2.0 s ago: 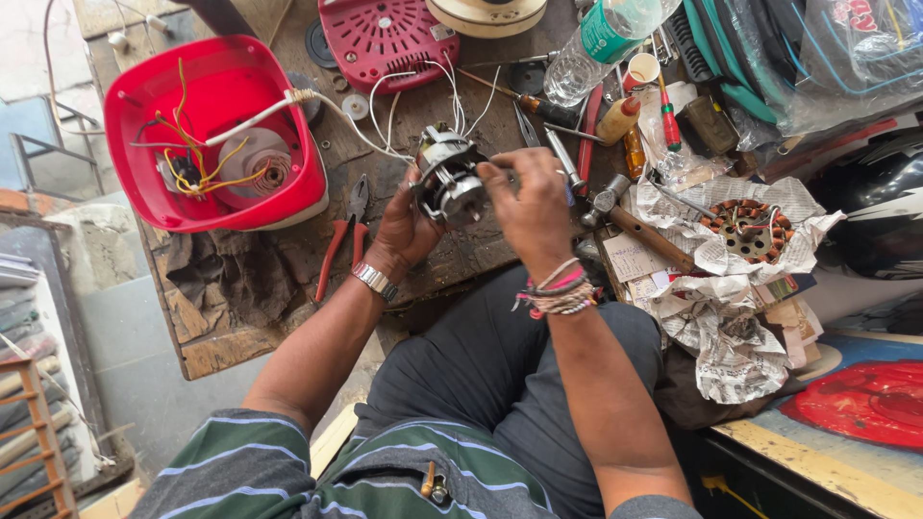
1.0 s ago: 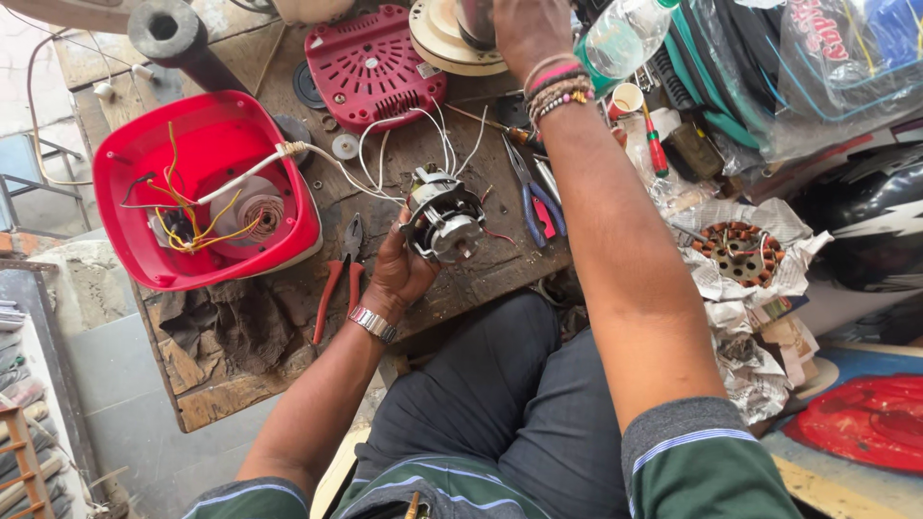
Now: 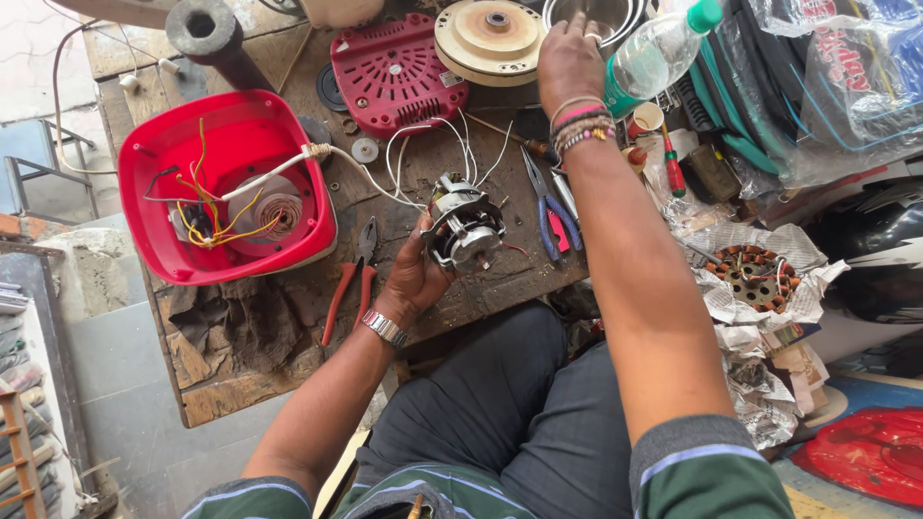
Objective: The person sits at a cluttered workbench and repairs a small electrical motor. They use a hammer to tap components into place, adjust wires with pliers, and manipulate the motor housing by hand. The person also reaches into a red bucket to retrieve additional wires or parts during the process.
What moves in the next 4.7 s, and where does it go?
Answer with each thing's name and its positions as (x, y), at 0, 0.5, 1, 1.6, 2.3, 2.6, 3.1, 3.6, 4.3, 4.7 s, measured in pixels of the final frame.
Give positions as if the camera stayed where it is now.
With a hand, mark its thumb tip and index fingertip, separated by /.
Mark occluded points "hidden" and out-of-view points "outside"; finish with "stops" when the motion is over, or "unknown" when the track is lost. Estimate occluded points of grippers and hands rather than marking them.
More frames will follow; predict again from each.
small metal electric motor with white leads: (461, 225) (468, 239) stops
stainless steel mixer jar: (593, 17) (584, 71) hidden hidden hidden hidden hidden hidden hidden hidden
left hand: (424, 219)/(453, 199) (428, 232)/(457, 206) (436, 240)/(454, 214) (440, 239)/(455, 213) (433, 241)/(454, 210) (441, 239)/(454, 211) stops
right hand: (558, 41)/(562, 27) (516, 227)/(522, 223) (492, 234)/(506, 236) (492, 237)/(508, 239) (492, 234)/(507, 236) (498, 233)/(513, 237) stops

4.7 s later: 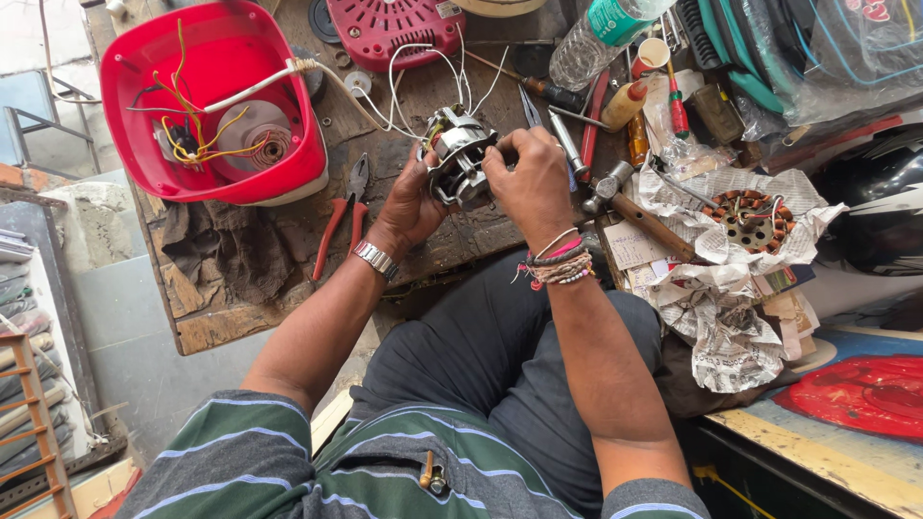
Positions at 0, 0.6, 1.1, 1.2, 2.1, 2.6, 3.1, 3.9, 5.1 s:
small metal electric motor with white leads: (460, 159) (460, 158) (462, 159) (462, 159) (462, 157) (463, 152) (475, 145) (489, 154) (501, 133)
left hand: (428, 155)/(444, 132) (429, 154)/(445, 130) (429, 155)/(446, 131) (431, 156)/(447, 131) (433, 153)/(447, 131) (426, 148)/(448, 125) (457, 119)/(456, 113) (489, 108)/(461, 146) (433, 132)/(415, 94)
right hand: (488, 150)/(502, 154) (486, 148)/(503, 154) (488, 149)/(503, 155) (489, 147)/(504, 155) (490, 144)/(506, 153) (496, 164)/(522, 132) (474, 195)/(513, 120) (504, 161)/(505, 157) (530, 166)/(550, 154)

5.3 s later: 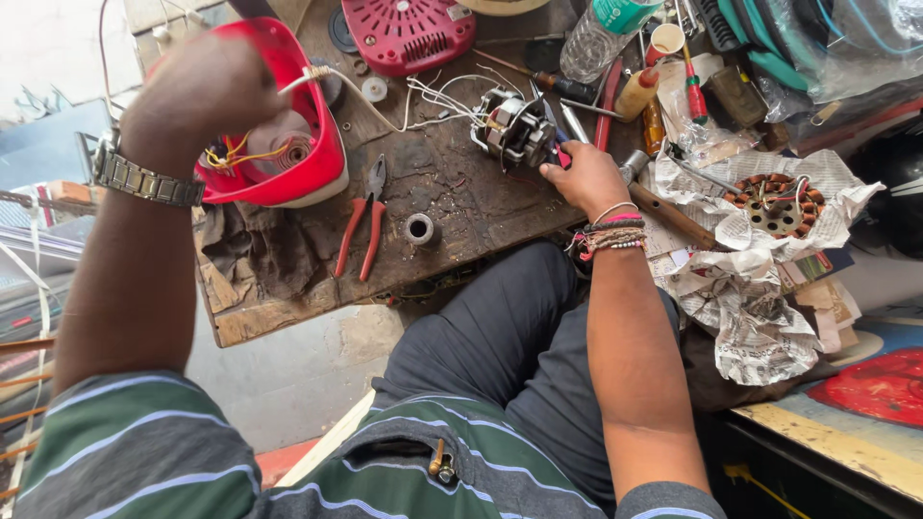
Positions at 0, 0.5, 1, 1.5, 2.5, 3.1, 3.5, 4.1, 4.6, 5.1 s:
left hand: (292, 101)/(258, 103) (307, 109)/(295, 109) (322, 94)/(294, 98) (319, 102)/(299, 99) (315, 123)/(303, 115) (309, 132)/(303, 116) (319, 122)/(307, 98) (310, 133)/(297, 118) (310, 129)/(288, 102) (310, 117)/(287, 97)

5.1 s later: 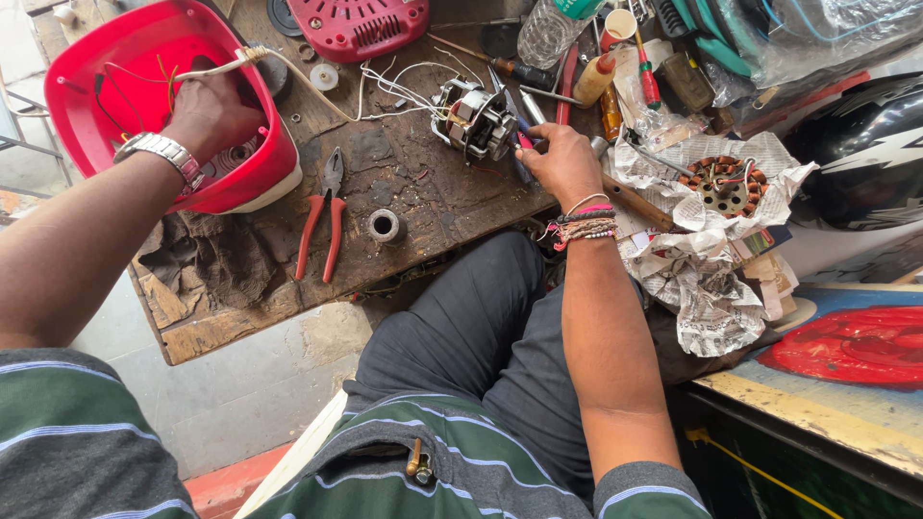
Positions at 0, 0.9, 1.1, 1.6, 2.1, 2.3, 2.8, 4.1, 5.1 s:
small metal electric motor with white leads: (473, 120) (473, 120) (473, 120) (546, 101) (517, 104) (515, 106) (506, 113) (512, 117) (492, 119)
white power cord with knot: (251, 53) (159, 78) (156, 70) (263, 47) stops
left hand: (262, 114)/(234, 92) (149, 161)/(135, 158) (214, 169)/(205, 161) (512, 109)/(495, 56) (499, 126)/(478, 51) (495, 133)/(485, 56) (487, 146)/(476, 75) (476, 152)/(495, 92) (471, 161)/(485, 94)
right hand: (518, 153)/(532, 132) (476, 135)/(486, 111) (444, 156)/(444, 120) (550, 121)/(552, 115) (537, 108)/(538, 104) (536, 113)/(537, 109) (522, 125)/(526, 119) (523, 98)/(527, 102) (497, 110)/(511, 109)

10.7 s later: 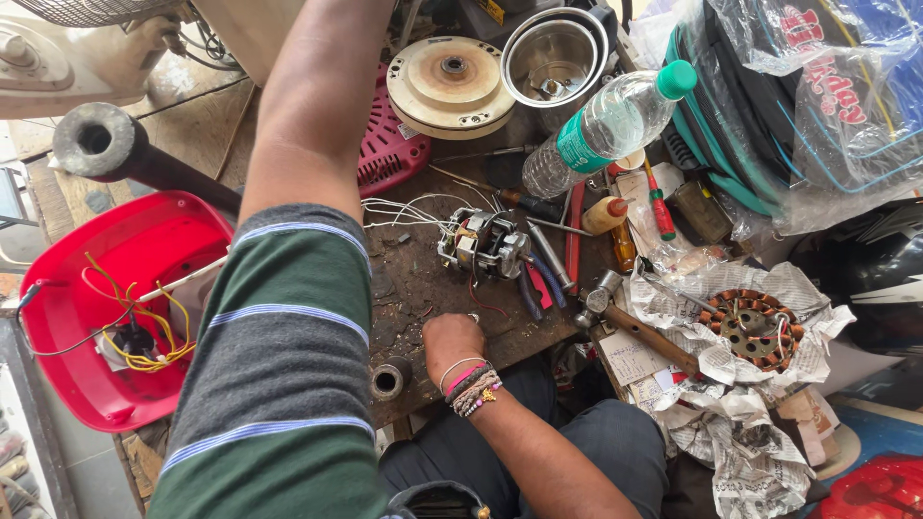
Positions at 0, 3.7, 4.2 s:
right hand: (443, 343)/(439, 341) (443, 322)/(440, 322) (436, 312)/(434, 312)

